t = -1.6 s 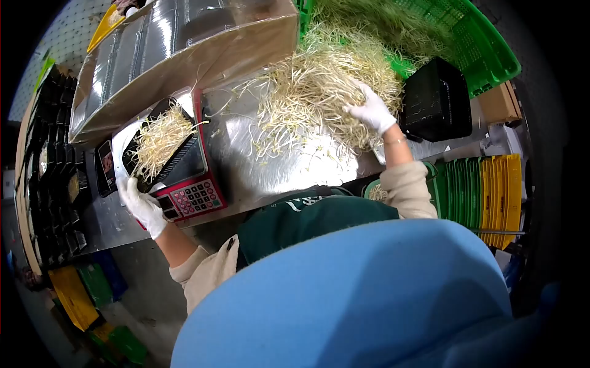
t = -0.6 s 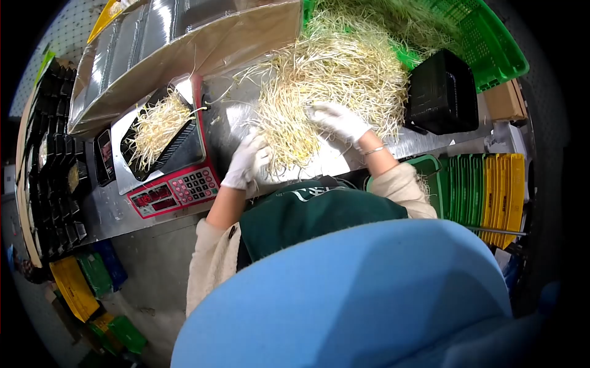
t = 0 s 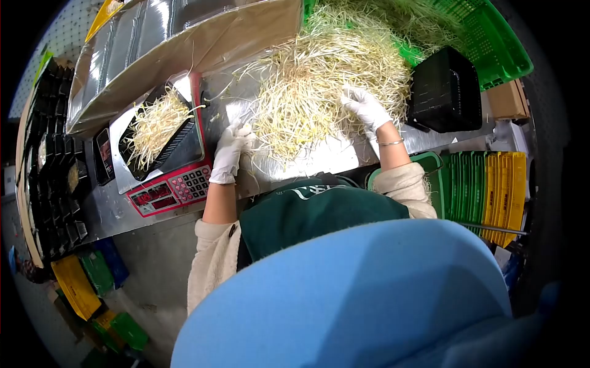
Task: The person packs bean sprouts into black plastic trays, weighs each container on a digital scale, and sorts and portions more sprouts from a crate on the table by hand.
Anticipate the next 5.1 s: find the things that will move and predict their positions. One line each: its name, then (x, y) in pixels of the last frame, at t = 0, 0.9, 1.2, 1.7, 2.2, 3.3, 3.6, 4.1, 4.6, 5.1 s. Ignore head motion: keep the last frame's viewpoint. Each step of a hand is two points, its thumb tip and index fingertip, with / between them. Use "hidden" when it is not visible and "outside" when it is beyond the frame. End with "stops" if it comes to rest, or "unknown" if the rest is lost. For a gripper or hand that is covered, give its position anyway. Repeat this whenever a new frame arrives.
bunch of bean sprouts: (291, 120) (299, 111) (293, 112) (293, 112) (303, 109) (294, 128) (310, 113) (308, 103) (286, 124) (273, 102)
left hand: (245, 137)/(241, 120) (282, 115)/(266, 96) (261, 127)/(254, 108) (240, 137)/(225, 123) (287, 121)/(266, 98) (278, 150)/(282, 118) (287, 120)/(294, 100) (278, 141)/(289, 119) (281, 154)/(281, 147) (143, 157)/(129, 138)
right hand: (339, 101)/(337, 89) (315, 107)/(325, 86) (350, 94)/(354, 77) (352, 114)/(352, 107) (315, 122)/(333, 81) (285, 150)/(298, 102) (320, 126)/(322, 84) (327, 115)/(325, 84) (295, 145)/(298, 99) (297, 109)/(293, 73)

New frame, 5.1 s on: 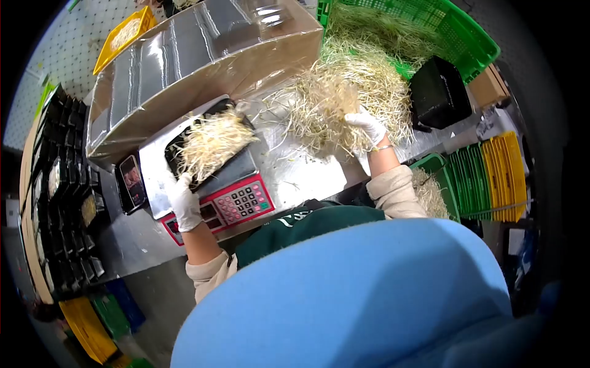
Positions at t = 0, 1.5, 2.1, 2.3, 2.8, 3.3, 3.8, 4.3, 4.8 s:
black plastic tray: (209, 144) (212, 160) (221, 148) (211, 148) (219, 151) (219, 149) (213, 151) (212, 179) (208, 163)
bunch of bean sprouts: (327, 112) (214, 132) (226, 144) (212, 146) (232, 144) (231, 142) (206, 147) (215, 170) (208, 156)
left hand: (187, 176)/(169, 158) (150, 142)/(157, 125) (221, 162)/(206, 132) (207, 177)/(176, 142) (234, 153)/(216, 118) (236, 155)/(214, 119) (209, 159)/(159, 119) (229, 188)/(196, 142) (224, 172)/(188, 129)
right hand: (346, 117)/(332, 92) (235, 153)/(215, 110) (253, 152)/(229, 122) (260, 144)/(234, 94) (264, 150)/(241, 112) (287, 103)/(269, 94) (238, 139)/(217, 109) (203, 141)/(209, 132) (270, 127)/(267, 112)

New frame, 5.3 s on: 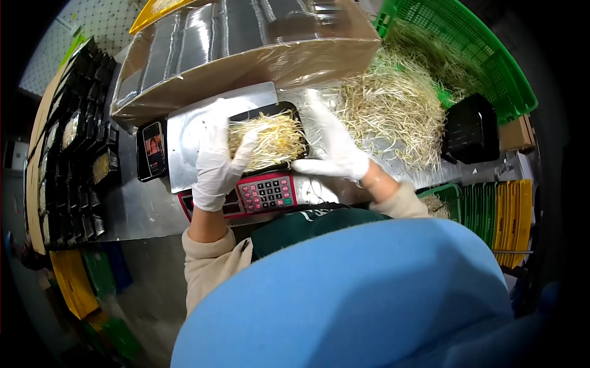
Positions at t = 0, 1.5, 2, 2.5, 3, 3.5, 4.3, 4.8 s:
black plastic tray: (261, 140) (252, 128) stops
bunch of bean sprouts: hidden (432, 54) (361, 114) (371, 149) (372, 156) (350, 151) (351, 147) (344, 150)
left hand: (248, 138)/(222, 106) (331, 128)/(330, 104) (325, 178)/(318, 167) (354, 161)/(354, 132) (346, 147)/(359, 125) (359, 153)/(355, 142) (331, 150)/(326, 130) (322, 152)/(299, 133)
right hand: (300, 158)/(308, 96) (433, 73)/(433, 52) (380, 124)/(374, 111) (384, 162)/(382, 125) (419, 137)/(415, 114) (352, 157)/(348, 138) (356, 160)/(365, 132) (376, 148)/(377, 128)

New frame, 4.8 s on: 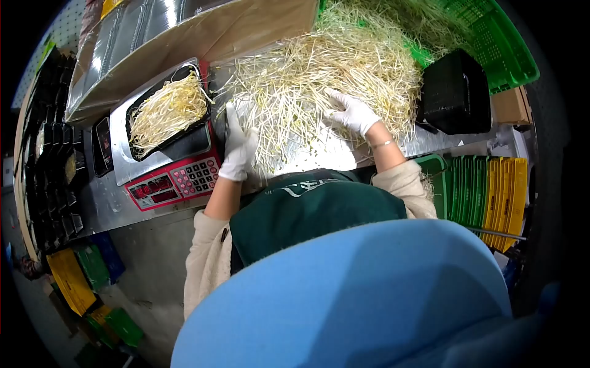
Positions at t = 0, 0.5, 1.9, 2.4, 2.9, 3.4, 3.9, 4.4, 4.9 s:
bunch of bean sprouts: (284, 120) (285, 112) (310, 117) (301, 140) (309, 122) (320, 117) (296, 133) (287, 111) (148, 121)
left hand: (255, 125)/(231, 107) (263, 118)/(255, 102) (261, 142)/(266, 116) (291, 168)/(289, 122) (293, 128)/(293, 97) (261, 143)/(265, 128) (258, 179)/(257, 166) (143, 133)/(141, 120) (128, 117)/(114, 88)
right hand: (328, 114)/(330, 91) (310, 109)/(308, 85) (347, 106)/(341, 97) (305, 159)/(306, 112) (323, 132)/(316, 101) (351, 118)/(342, 97) (306, 155)/(304, 107) (295, 122)/(290, 102) (164, 130)/(149, 100)

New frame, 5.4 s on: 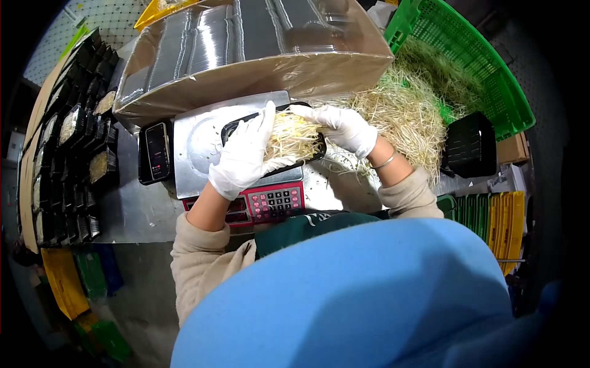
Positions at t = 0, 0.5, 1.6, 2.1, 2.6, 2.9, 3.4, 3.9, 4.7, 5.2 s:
black plastic tray: (274, 138) (277, 149) (276, 145) (269, 148) (275, 148) (276, 150) (265, 148) (272, 139) (266, 165) (271, 149)
clear plastic lid: hidden hidden hidden hidden hidden hidden hidden (305, 39) (261, 194) (269, 151)
bunch of bean sprouts: (288, 135) (282, 148) (287, 143) (277, 148) (289, 147) (283, 150) (274, 142) (279, 137) (265, 162) (271, 148)
left hand: (288, 157)/(272, 107) (282, 178)/(261, 114) (290, 169)/(265, 119) (288, 166)/(268, 121) (298, 170)/(270, 118) (281, 173)/(251, 123) (288, 163)/(271, 113) (280, 173)/(255, 113) (208, 153)/(215, 131) (231, 131)/(228, 122)
right hand: (319, 131)/(296, 112) (362, 151)/(361, 134) (312, 159)/(316, 100) (269, 158)/(275, 132) (349, 134)/(343, 128) (314, 165)/(312, 107) (271, 151)/(277, 93) (310, 38)/(321, 39) (317, 136)/(310, 98) (299, 107)/(294, 104)

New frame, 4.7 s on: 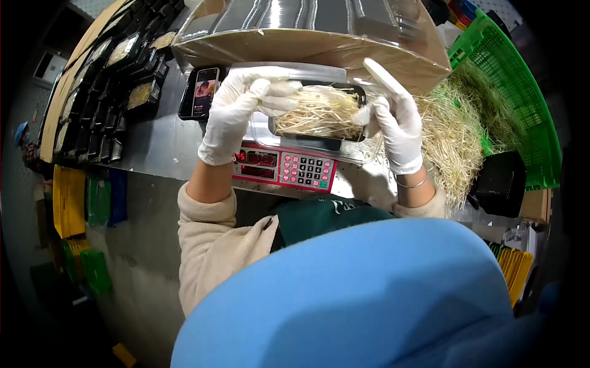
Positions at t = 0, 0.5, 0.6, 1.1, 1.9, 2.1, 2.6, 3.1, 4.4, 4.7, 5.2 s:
black plastic tray: (316, 115) (320, 113) (320, 113) (319, 112) (316, 104) (316, 110) (290, 125) (135, 88) (158, 80) stops
clear plastic lid: (318, 109) (323, 103) (323, 102) (322, 102) (319, 94) (318, 105) (281, 121) (134, 85) (153, 78) stops
black plastic tray: (501, 184) (501, 184) (501, 184) (501, 184) (501, 184) (501, 184) (501, 184) (501, 184) (504, 180) (506, 181) (528, 164)
bunch of bean sprouts: (316, 112) (320, 112) (320, 113) (318, 114) (312, 109) (311, 110) (296, 128) (134, 86) hidden hidden hidden
left hand: (265, 85)/(277, 71) (286, 87)/(285, 78) (285, 87)/(286, 79) (281, 81)/(282, 80) (281, 118)/(280, 130) (274, 117)/(280, 124) (301, 137)/(309, 149) (130, 92)/(135, 92) (387, 195)/(395, 178) (373, 176)/(375, 164) (370, 163)/(373, 152)
right hand: (371, 101)/(372, 69) (356, 84)/(351, 82) (351, 90)/(348, 95) (349, 88)/(347, 93) (332, 91)/(339, 63) (330, 93)/(342, 78) (279, 92)/(299, 88) (402, 128)/(411, 121) (506, 190)/(504, 197) (513, 192)/(513, 197) (516, 183)/(517, 184)

